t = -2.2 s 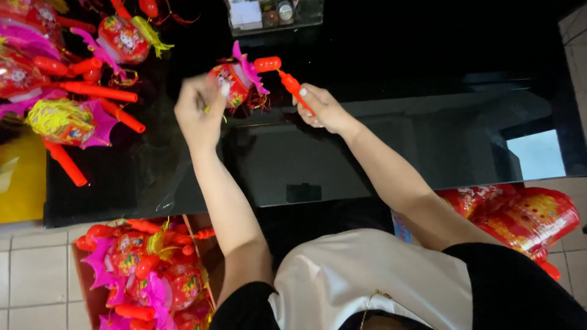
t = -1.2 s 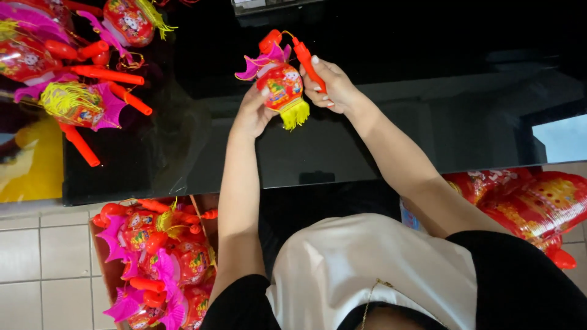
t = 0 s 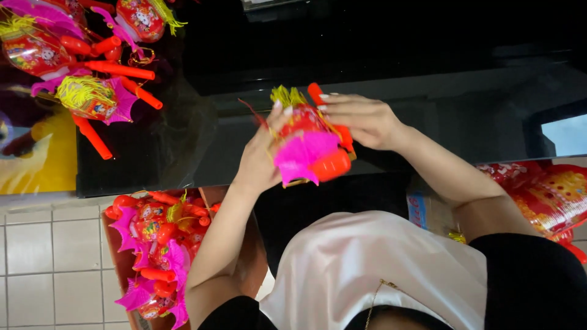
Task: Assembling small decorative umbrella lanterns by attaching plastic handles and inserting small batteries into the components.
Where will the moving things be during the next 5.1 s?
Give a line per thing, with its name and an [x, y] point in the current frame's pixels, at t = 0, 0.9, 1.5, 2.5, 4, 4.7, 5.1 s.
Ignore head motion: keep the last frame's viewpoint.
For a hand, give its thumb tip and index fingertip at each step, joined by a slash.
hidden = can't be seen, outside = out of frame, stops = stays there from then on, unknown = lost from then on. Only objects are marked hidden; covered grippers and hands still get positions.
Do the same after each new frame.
red lantern with pink roof and yellow tassel: [303, 133] [305, 124] [263, 110] [213, 77] stops
red plastic handle tube: [330, 115] [337, 111] [321, 79] [314, 67] [313, 69] [303, 90] [318, 79]
small blue and white battery: hidden hidden hidden hidden hidden [279, 60] [291, 69]
left hand: [308, 158]/[303, 128] [286, 125]/[298, 123] [251, 112]/[231, 110] [300, 56]/[303, 49] [291, 50]/[291, 60] [269, 54]/[284, 58] [289, 55]/[303, 60]
right hand: [341, 128]/[324, 119] [340, 86]/[326, 119] [316, 65]/[306, 76] [313, 74]/[310, 59] [319, 72]/[317, 69] [303, 95]/[303, 92] [318, 79]/[323, 65]

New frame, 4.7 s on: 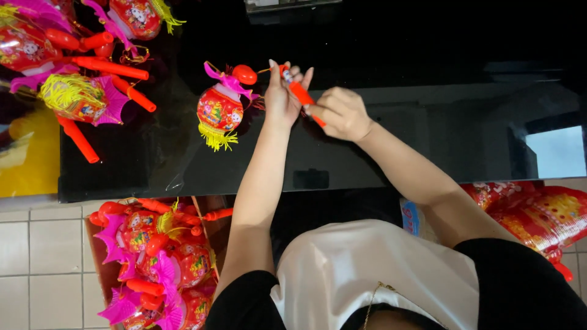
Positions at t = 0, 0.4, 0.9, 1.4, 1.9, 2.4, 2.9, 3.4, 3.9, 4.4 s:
red plastic handle tube: [306, 102] [323, 92] [362, 63] [325, 90] [331, 80] [330, 70] [315, 90] [314, 87] [320, 85] [317, 82]
small blue and white battery: [288, 76] [300, 85] [313, 93] [313, 91] [318, 78] [319, 62] [286, 66] stops
small blue and white battery: hidden [298, 91] [307, 100] [308, 90] [314, 82] [295, 100] stops
left hand: [272, 61]/[288, 67] [293, 64]/[306, 69] [314, 71]/[324, 81] [300, 68]/[308, 66] [301, 69]/[308, 59] [292, 62]/[305, 61] [283, 65]/[292, 59] [287, 64]/[291, 53] [290, 68]/[291, 56] [289, 68]/[286, 52]
right hand: [308, 109]/[308, 106] [323, 92]/[329, 77] [378, 44]/[369, 52] [309, 102]/[314, 85] [321, 88]/[318, 71] [321, 71]/[323, 60] [312, 100]/[317, 90] [312, 96]/[321, 89] [324, 90]/[326, 88] [320, 90]/[325, 86]

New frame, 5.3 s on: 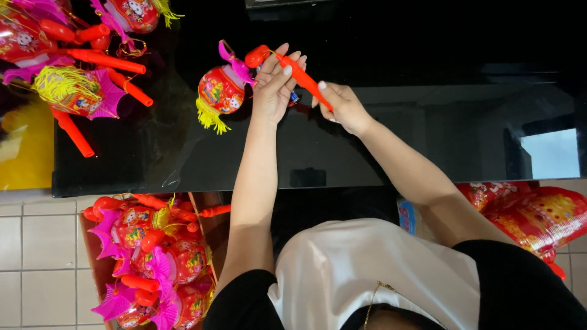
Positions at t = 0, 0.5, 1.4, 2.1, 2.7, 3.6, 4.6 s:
red plastic handle tube: [309, 85] [308, 78] [314, 81] [311, 79] [314, 81] [310, 75] [306, 108]
left hand: [289, 68]/[286, 47] [290, 67]/[289, 51] [286, 66]/[283, 50] [285, 66]/[283, 50] [285, 66]/[282, 49] [285, 67]/[281, 52] [279, 149]/[269, 131]
right hand: [320, 83]/[315, 106] [316, 88]/[321, 95] [315, 92]/[323, 84] [322, 85]/[321, 92] [311, 97]/[323, 84] [324, 84]/[318, 93] [321, 110]/[307, 114]

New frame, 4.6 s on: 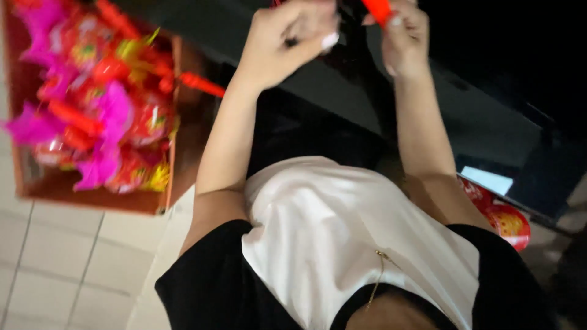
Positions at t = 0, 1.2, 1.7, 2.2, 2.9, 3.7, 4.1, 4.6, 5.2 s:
red lantern with pink roof and yellow tassel: hidden [74, 132] [84, 147] stops
red plastic handle tube: [378, 9] [73, 110] stops
red plastic handle tube: hidden hidden hidden hidden outside [424, 22] [422, 20] [419, 18] [421, 34]
left hand: [332, 41]/[332, 10] [80, 144]/[54, 166] unknown
right hand: [397, 18]/[372, 19] [152, 94]/[134, 51] unknown

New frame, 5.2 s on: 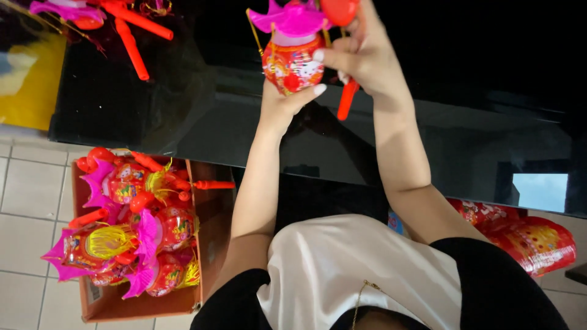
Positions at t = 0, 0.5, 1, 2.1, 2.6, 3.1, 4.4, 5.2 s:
red lantern with pink roof and yellow tassel: [293, 60] [243, 65] [265, 86] [274, 93] [272, 95] [300, 114] [270, 107] [223, 99]
red plastic handle tube: [348, 96] [322, 75] [335, 103] [336, 99] [330, 100] [329, 109] [329, 96] [326, 92]
left hand: [322, 87]/[307, 56] [271, 79]/[253, 92] [291, 99]/[272, 92] [296, 110]/[279, 103] [276, 107]/[276, 110] [303, 129]/[295, 104] [285, 124]/[262, 101] [311, 73]/[316, 59]
right hand: [316, 51]/outside [299, 66]/[296, 34] [339, 88]/[321, 83] [338, 85]/[323, 92] [331, 88]/[320, 86] [328, 98]/[319, 88] [329, 93]/[320, 80] [326, 83]/[318, 89]

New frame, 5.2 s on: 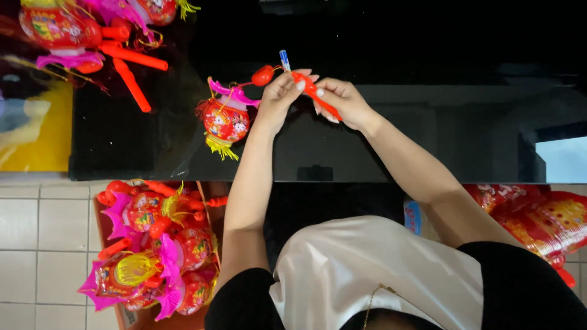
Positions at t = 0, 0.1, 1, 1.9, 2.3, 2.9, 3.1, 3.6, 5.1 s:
red lantern with pink roof and yellow tassel: [226, 119] [226, 119] [226, 119] [226, 119] [226, 119] [216, 123] stops
red plastic handle tube: [320, 99] [315, 96] [314, 88] [311, 87] [314, 87] [282, 80] [265, 84] [278, 87] [293, 89]
small blue and white battery: [284, 60] [284, 60] [284, 60] [284, 60] [284, 60] [284, 60] [284, 60] [280, 56] [309, 55]
small blue and white battery: [294, 87] [294, 87] [294, 87] [294, 87] [294, 87] [294, 87] [294, 87] hidden [334, 63]
left hand: [302, 83]/[306, 68] [295, 79]/[298, 66] [281, 77]/[283, 68] [284, 76]/[286, 72] [272, 69]/[277, 76] [270, 72]/[264, 73] [256, 67]/[255, 77] [273, 69]/[269, 76] [301, 87]/[280, 82]
right hand: [319, 90]/[313, 97] [321, 87]/[312, 99] [322, 92]/[324, 87] [327, 88]/[318, 83] [318, 93]/[316, 89] [297, 98]/[299, 69] [286, 76]/[302, 36] [295, 65]/[296, 57] [318, 43]/[312, 44]

